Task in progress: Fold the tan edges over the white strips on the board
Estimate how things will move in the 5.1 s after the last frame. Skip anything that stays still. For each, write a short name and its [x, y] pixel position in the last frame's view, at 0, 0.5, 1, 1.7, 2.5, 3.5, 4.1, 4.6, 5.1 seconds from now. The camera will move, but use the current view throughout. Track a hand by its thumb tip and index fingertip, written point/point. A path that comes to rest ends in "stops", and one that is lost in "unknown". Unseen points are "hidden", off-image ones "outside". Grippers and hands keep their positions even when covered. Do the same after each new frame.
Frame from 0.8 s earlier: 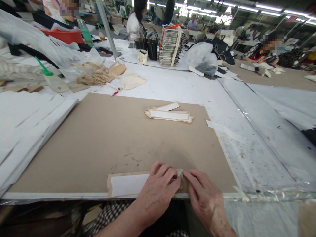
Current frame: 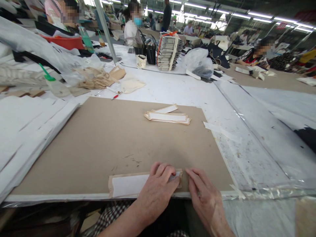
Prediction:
tan fabric strip with white backing: [146, 184] [146, 184] [146, 185] [147, 184] [148, 185] [149, 186] [151, 187] [151, 186] [149, 187]
left hand: [177, 184]/[180, 183] [176, 181]/[178, 181] [177, 184]/[179, 181] [173, 181]/[173, 176] [176, 174]/[177, 171] [169, 185]/[172, 171] [102, 189]/[106, 180] [117, 194]/[114, 189] [109, 182]/[109, 183]
right hand: [192, 181]/[185, 173] [192, 188]/[185, 177] [188, 183]/[181, 175] [184, 196]/[177, 184] [186, 195]/[179, 184] [184, 200]/[180, 185] [184, 196]/[182, 185] [161, 202]/[161, 189] [130, 196]/[126, 189]

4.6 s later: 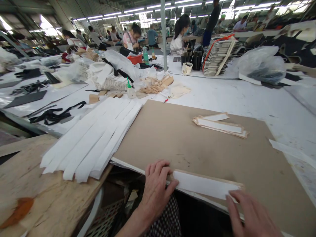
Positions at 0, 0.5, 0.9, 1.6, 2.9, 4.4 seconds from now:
left hand: [174, 181]/[173, 175] [169, 168]/[169, 169] [170, 164]/[171, 170] [170, 166]/[170, 171] [169, 182]/[172, 172] [173, 185]/[177, 181]
right hand: [218, 206]/[215, 193] [188, 187]/[182, 180] [188, 186]/[181, 179] [188, 187]/[182, 180] [187, 189]/[174, 181] [191, 190]/[175, 182]

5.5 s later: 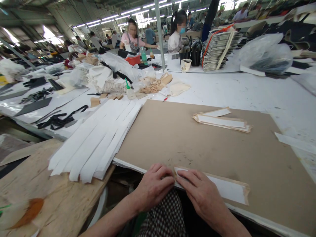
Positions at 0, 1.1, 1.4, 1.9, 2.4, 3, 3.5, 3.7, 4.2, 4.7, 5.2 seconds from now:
left hand: [172, 184]/[174, 184] [172, 179]/[176, 175] [172, 179]/[175, 177] [169, 182]/[175, 177] [170, 174]/[173, 173] [173, 171]/[175, 168] [173, 172]/[176, 169] [173, 175]/[175, 170] [170, 174]/[174, 172] [172, 179]/[175, 172] [170, 176]/[173, 173]
right hand: [188, 186]/[175, 177] [188, 186]/[175, 176] [188, 186]/[175, 177] [187, 185]/[175, 177] [185, 182]/[174, 172] [184, 181]/[173, 173] [185, 182]/[173, 173] [184, 182]/[173, 173] [185, 183]/[173, 174] [185, 183]/[173, 174] [187, 177]/[182, 170]

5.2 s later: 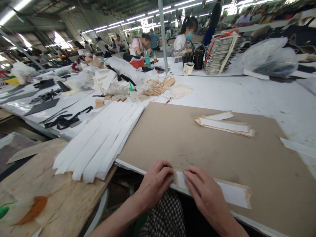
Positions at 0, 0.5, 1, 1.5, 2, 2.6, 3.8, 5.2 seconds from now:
tan fabric strip with white backing: [212, 189] [213, 194] [214, 194] [213, 194] [214, 195] [214, 193] [207, 190] [205, 188]
left hand: [171, 179]/[174, 176] [173, 181]/[176, 162] [176, 178]/[178, 165] [177, 178]/[177, 164] [175, 179]/[175, 167] [175, 177]/[175, 166] [174, 174]/[176, 174] [181, 178]/[179, 181]
right hand: [189, 181]/[183, 173] [187, 181]/[185, 178] [183, 177]/[183, 178] [183, 176]/[184, 182] [184, 177]/[185, 180] [183, 177]/[185, 180] [185, 176]/[184, 178] [190, 183]/[184, 178]

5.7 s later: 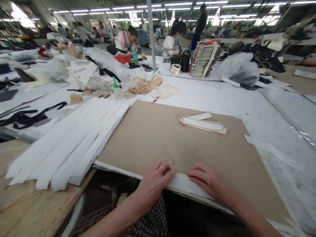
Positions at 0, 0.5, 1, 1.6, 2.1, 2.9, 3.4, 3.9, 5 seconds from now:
tan fabric strip with white backing: [185, 183] [184, 184] [181, 183] [195, 185] [194, 185] [194, 183] [194, 184] [191, 182] [184, 185]
left hand: [172, 181]/[176, 175] [174, 185]/[177, 180] [167, 181]/[169, 181] [194, 185]/[201, 183] [205, 189]/[206, 187] [220, 182]/[221, 185] [217, 192]/[220, 188] [212, 188]/[216, 184] [168, 191]/[167, 175]
right hand: [192, 178]/[186, 177] [196, 186]/[189, 181] [196, 189]/[189, 181] [214, 184]/[209, 184] [213, 186]/[208, 182] [230, 204]/[223, 188] [237, 203]/[231, 189] [235, 204]/[228, 184] [226, 208]/[218, 189]

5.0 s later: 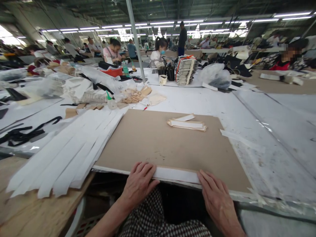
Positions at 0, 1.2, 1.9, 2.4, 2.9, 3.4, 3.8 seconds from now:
tan fabric strip with white backing: [171, 174] [184, 224] [173, 196] [182, 179] [183, 171] stops
left hand: [158, 181]/[157, 168] [178, 205]/[181, 192] [166, 177]/[166, 183] [151, 163]/[151, 163] [151, 159]/[152, 158] [154, 160]/[155, 159] [155, 159]/[155, 158]
right hand: [205, 187]/[197, 174] [188, 205]/[184, 204] [184, 202]/[180, 200] [214, 185]/[216, 172] [226, 179]/[217, 169] [238, 177]/[217, 169] [223, 182]/[215, 169]

